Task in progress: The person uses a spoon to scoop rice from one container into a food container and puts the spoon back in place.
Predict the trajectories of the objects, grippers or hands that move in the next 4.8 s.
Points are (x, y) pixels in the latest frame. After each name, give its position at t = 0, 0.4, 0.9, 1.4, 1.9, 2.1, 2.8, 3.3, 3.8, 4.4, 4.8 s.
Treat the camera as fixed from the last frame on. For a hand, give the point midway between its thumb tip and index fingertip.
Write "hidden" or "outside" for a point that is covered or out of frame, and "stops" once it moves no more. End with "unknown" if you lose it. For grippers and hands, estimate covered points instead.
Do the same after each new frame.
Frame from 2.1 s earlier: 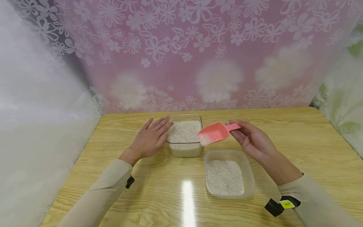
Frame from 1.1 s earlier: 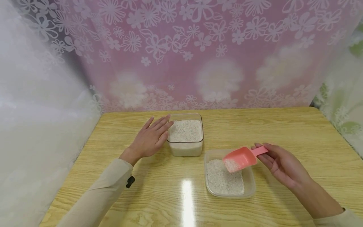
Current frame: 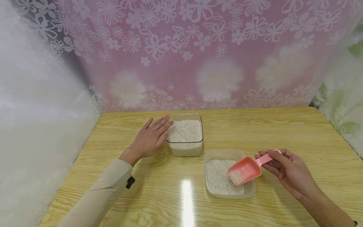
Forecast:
pink plastic scoop: (249, 169) (249, 170) (249, 170) (248, 168) (251, 167) (252, 166) (254, 160) (252, 145) (238, 129) (211, 116) (195, 121)
right hand: (275, 153) (275, 154) (274, 154) (274, 153) (274, 150) (275, 149) (280, 145) (281, 132) (266, 114) (233, 102) (215, 106)

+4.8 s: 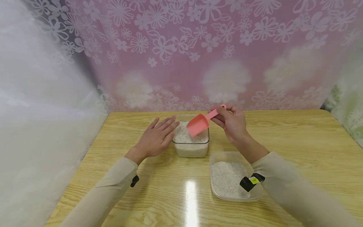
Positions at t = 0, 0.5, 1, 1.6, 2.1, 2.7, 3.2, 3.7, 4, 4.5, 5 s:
pink plastic scoop: (201, 123) (191, 130) (191, 131) (190, 130) (199, 123) (212, 122) (234, 129) (255, 146) (263, 155) (266, 161) (270, 161)
right hand: (222, 108) (209, 116) (209, 117) (212, 116) (219, 112) (234, 111) (256, 117) (279, 133) (286, 140) (293, 147) (299, 148)

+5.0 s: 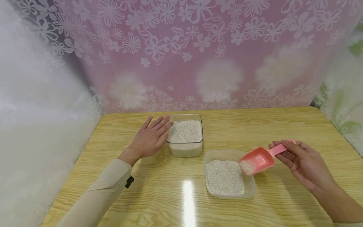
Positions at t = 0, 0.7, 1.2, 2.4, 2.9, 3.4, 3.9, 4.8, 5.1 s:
pink plastic scoop: (262, 159) (264, 157) (262, 157) (254, 155) (251, 148) (231, 126) (209, 117) (193, 123) (190, 125)
right hand: (289, 146) (296, 145) (292, 144) (278, 140) (275, 130) (257, 111) (230, 104) (213, 111) (211, 113)

